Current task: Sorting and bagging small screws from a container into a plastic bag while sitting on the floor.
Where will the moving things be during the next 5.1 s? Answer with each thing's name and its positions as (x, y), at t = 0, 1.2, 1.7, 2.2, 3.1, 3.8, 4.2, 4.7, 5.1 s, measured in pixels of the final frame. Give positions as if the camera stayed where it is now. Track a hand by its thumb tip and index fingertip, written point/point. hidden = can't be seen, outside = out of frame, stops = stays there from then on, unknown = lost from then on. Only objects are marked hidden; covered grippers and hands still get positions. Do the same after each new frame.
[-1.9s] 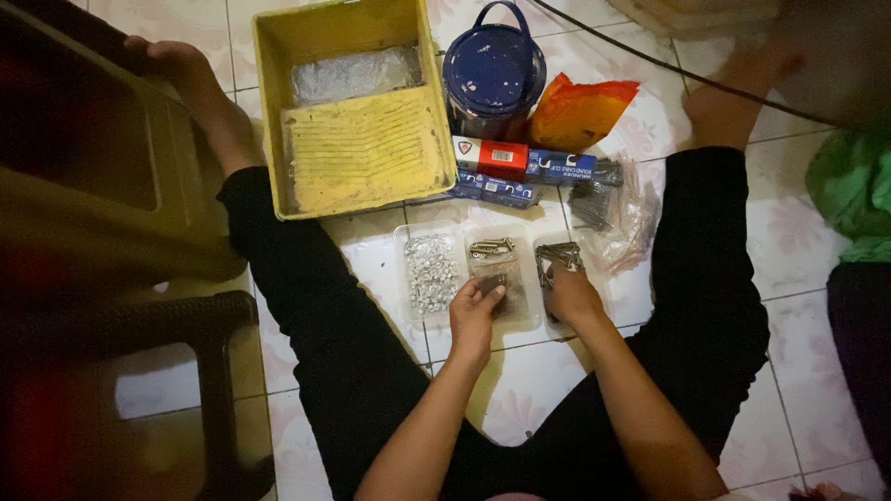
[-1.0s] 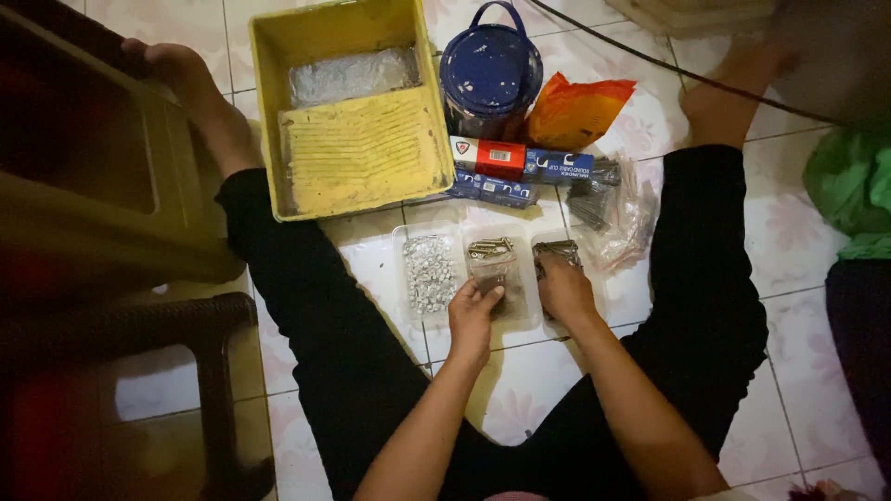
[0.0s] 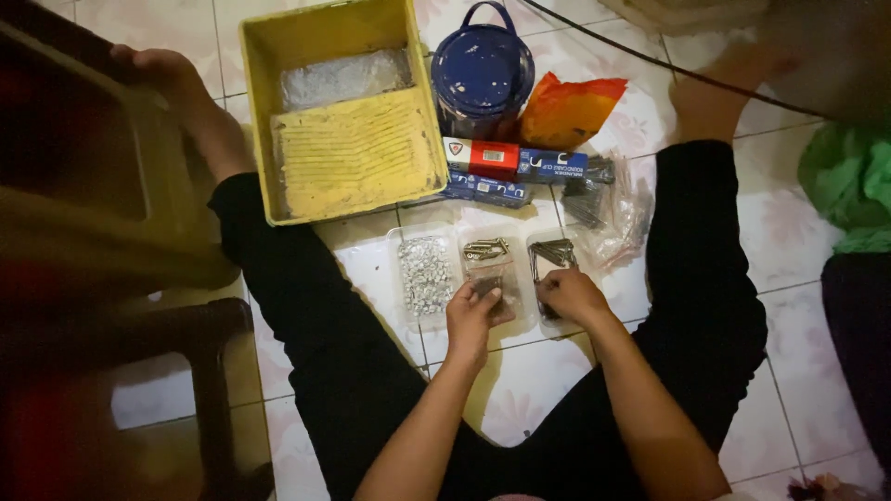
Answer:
right hand: (542, 295)/(542, 293) (537, 295)/(539, 288) (539, 299)/(538, 284) (551, 277)/(545, 267) (553, 270)/(558, 269) (546, 276)/(548, 270) (542, 274)/(544, 266) (543, 262)/(548, 244) (527, 258)/(539, 242)

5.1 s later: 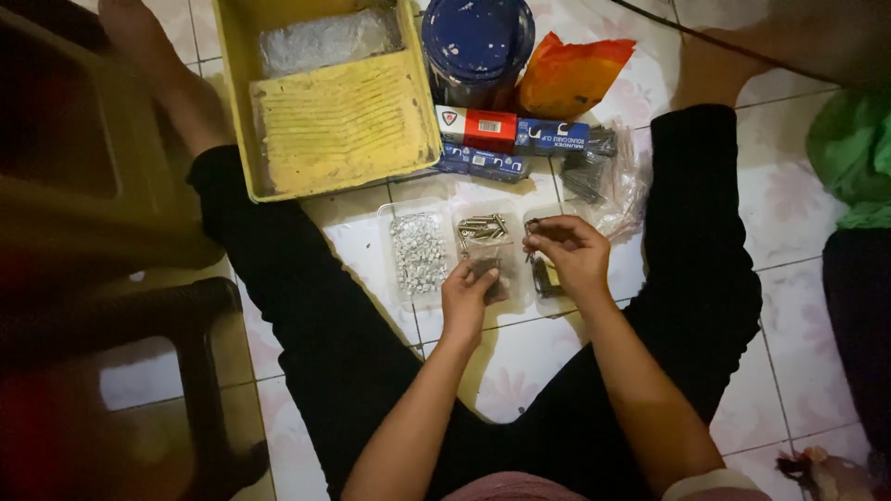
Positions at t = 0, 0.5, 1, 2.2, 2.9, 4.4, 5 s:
bunch of dark screws: (539, 235) (540, 234) (536, 237) (522, 245) (527, 252) hidden hidden
left hand: (493, 273)/(488, 261) (509, 283)/(503, 269) (506, 281)/(499, 267) (506, 277)/(495, 260) (514, 289)/(506, 271) (519, 290)/(512, 277) (509, 283)/(500, 265)
right hand: (527, 240)/(539, 223) (526, 228)/(539, 220) (522, 234)/(534, 229) (509, 243)/(515, 237) (515, 260)/(516, 243) (517, 261)/(511, 258) (518, 254)/(518, 240)

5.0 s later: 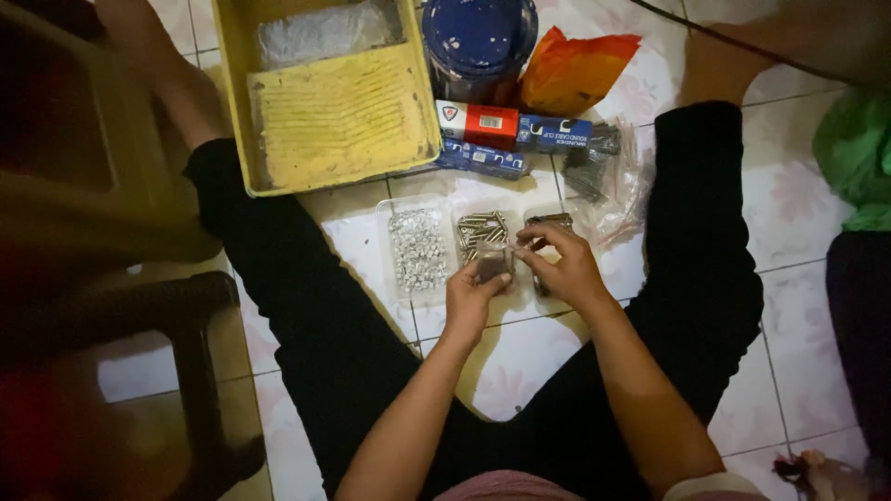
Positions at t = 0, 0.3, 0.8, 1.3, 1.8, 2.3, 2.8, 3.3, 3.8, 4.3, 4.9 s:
small clear plastic bag of screws: (493, 263) (490, 264) (488, 264) (490, 271) (492, 271) (493, 267) (490, 263) (489, 266) (490, 265) (489, 265) (477, 251)
left hand: (509, 281)/(499, 262) (508, 280)/(498, 259) (509, 273)/(501, 257) (505, 274)/(500, 259) (503, 271)/(499, 256) (510, 280)/(500, 259) (507, 276)/(496, 256) (508, 280)/(496, 260) (505, 275)/(496, 262) (509, 278)/(500, 260) (495, 259)/(482, 245)
right hand: (518, 252)/(518, 238) (515, 251)/(515, 243) (509, 255)/(505, 242) (507, 261)/(505, 258) (508, 255)/(507, 250) (509, 252)/(512, 243) (510, 258)/(507, 239) (511, 261)/(507, 244) (511, 262)/(503, 247) (511, 268)/(503, 238) (503, 267)/(496, 253)

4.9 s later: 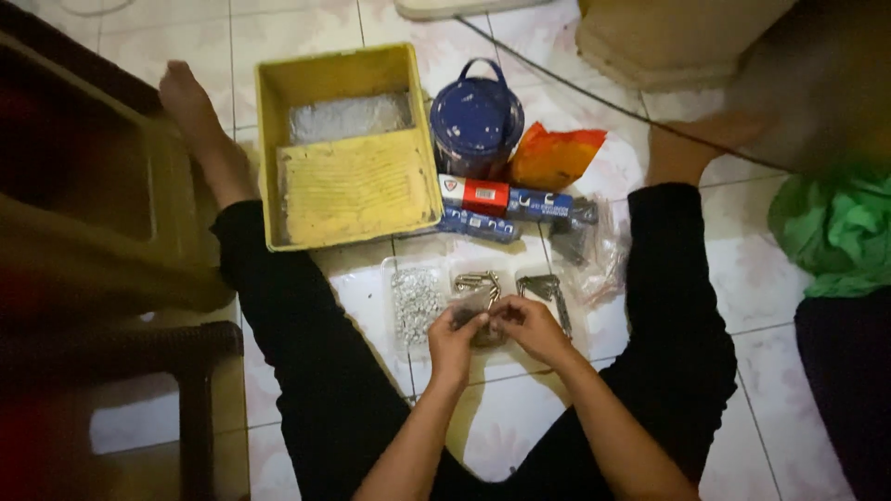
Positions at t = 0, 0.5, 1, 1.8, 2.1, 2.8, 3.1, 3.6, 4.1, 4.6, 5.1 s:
left hand: (488, 320)/(477, 307) (481, 325)/(480, 315) (482, 328)/(480, 315) (485, 327)/(473, 311) (478, 321)/(465, 308) (483, 319)/(474, 306) (476, 314)/(472, 306) (478, 314)/(476, 308) (484, 316)/(480, 309) (490, 318)/(484, 306) (507, 334)/(500, 319)

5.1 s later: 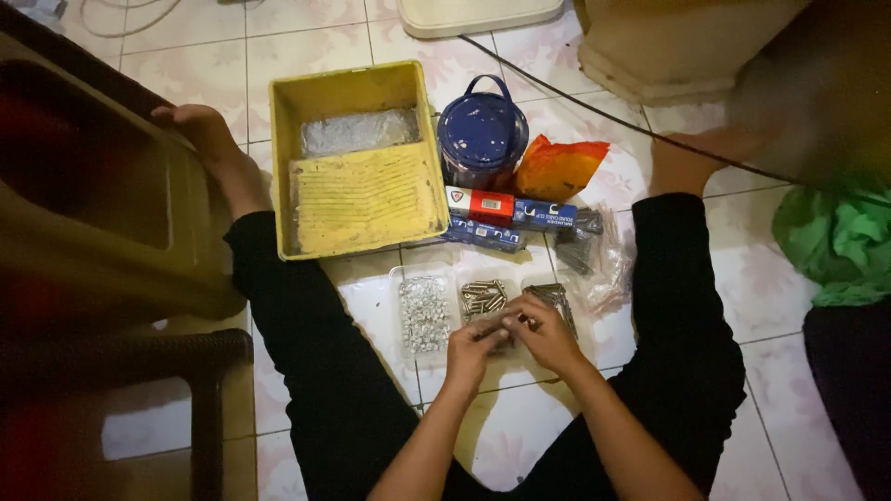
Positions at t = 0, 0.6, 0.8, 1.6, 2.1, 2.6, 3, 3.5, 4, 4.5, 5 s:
left hand: (515, 338)/(507, 324) (492, 321)/(484, 306) (491, 322)/(483, 310) (502, 326)/(493, 310) (499, 328)/(489, 309) stops
right hand: (506, 324)/(503, 317) (520, 328)/(527, 316) (531, 313)/(531, 309) (539, 326)/(537, 319) (547, 312)/(541, 308) (544, 304)/(538, 294) (536, 320)/(537, 308) (531, 325)/(530, 309) (543, 339)/(530, 320) (536, 337)/(527, 320) (535, 326)/(529, 310)

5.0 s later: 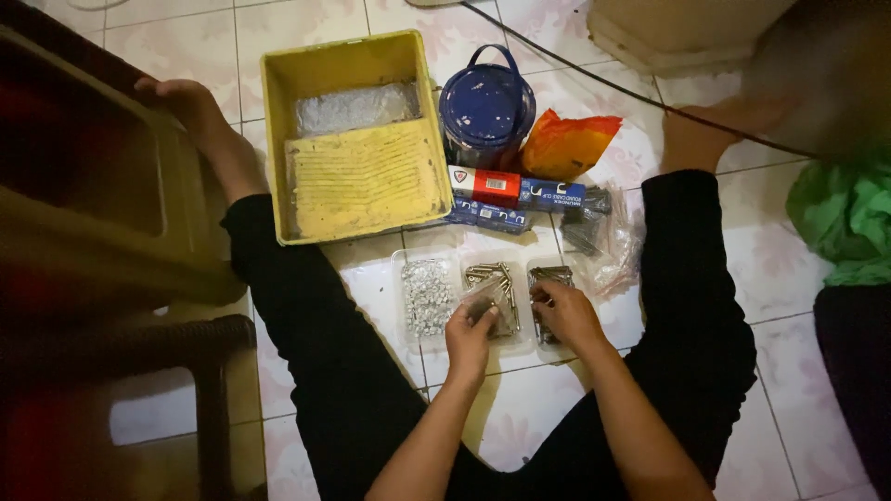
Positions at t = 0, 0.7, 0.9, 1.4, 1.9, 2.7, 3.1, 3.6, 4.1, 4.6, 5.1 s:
small clear plastic bag of screws: (482, 303) (484, 303) (483, 304) (485, 305) (488, 306) (492, 309) (492, 309) (490, 306) (490, 309) (495, 316) (497, 316)
bunch of dark screws: hidden hidden hidden hidden hidden hidden hidden (548, 303) (553, 290) (548, 276) (537, 280)
left hand: (498, 314)/(489, 298) (498, 312)/(489, 296) (498, 314)/(490, 300) (502, 315)/(491, 298) (504, 317)/(495, 300) (511, 322)/(497, 300) (511, 322)/(498, 301) (509, 319)/(493, 296) (509, 320)/(497, 301) (512, 324)/(501, 308) (517, 327)/(508, 308)
right hand: (539, 309)/(533, 292) (542, 295)/(531, 282) (538, 299)/(531, 288) (536, 309)/(533, 299) (537, 315)/(533, 302) (539, 321)/(534, 304) (543, 318)/(534, 312) (545, 314)/(540, 299) (549, 298)/(552, 277) (544, 280)/(559, 261) (536, 281)/(552, 264)

